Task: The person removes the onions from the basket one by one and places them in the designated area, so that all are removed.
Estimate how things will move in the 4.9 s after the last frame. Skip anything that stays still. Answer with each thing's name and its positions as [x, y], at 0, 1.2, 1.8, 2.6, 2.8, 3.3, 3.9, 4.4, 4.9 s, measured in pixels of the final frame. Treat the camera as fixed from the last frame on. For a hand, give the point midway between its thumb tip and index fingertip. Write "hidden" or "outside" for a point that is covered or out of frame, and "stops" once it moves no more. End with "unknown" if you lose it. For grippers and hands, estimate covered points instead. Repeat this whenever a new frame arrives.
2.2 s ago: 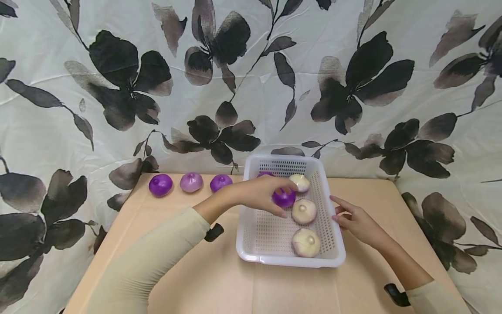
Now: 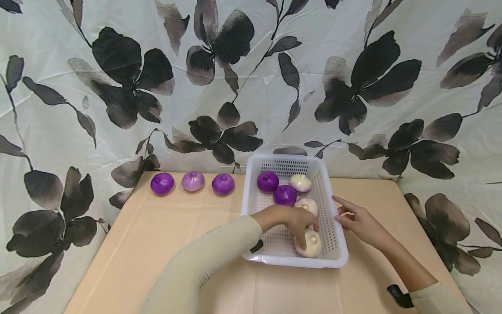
large white onion: [308, 243] [295, 221] [247, 198] [214, 203] [213, 205] [214, 211] stops
left hand: [310, 243] [294, 221] [246, 198] [211, 202] [210, 205] [210, 210] [211, 211] [211, 210] [208, 205]

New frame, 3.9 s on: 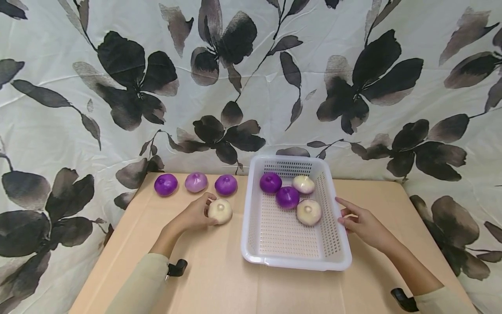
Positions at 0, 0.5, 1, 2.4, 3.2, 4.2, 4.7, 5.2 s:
left hand: [215, 211] [214, 211] [212, 206] [290, 180] [314, 199] [314, 211] stops

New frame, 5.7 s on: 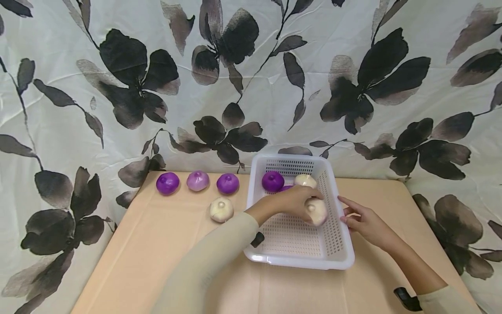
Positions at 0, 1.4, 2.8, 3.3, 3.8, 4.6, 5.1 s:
pinkish white onion: [315, 211] [259, 185] [188, 205] [189, 205] stops
left hand: [318, 212] [261, 184] [186, 203] [188, 201] stops

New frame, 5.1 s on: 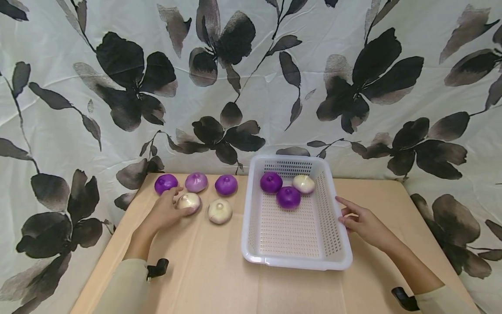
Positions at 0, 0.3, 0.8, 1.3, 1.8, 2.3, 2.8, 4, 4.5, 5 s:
left hand: [184, 199] [186, 196] [212, 183] [252, 172] [284, 173] [294, 179] [293, 189] [294, 198] [295, 195] [295, 188]

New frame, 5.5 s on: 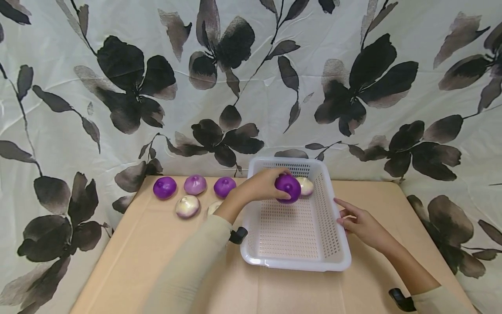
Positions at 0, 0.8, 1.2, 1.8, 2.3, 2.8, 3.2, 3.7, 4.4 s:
purple onion: [287, 188] [248, 187] [216, 189] [175, 197] [158, 204] [154, 207] stops
left hand: [290, 187] [250, 184] [217, 185] [172, 192] [154, 199] [148, 203] stops

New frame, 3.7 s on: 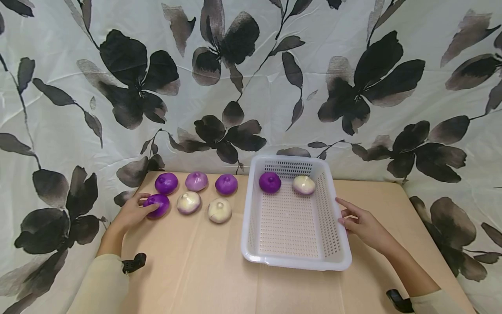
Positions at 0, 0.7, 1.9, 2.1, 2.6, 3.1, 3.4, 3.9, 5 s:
left hand: [150, 201] [150, 200] [159, 182] [171, 175] [215, 164] [264, 153] [289, 157] [306, 167] [307, 179]

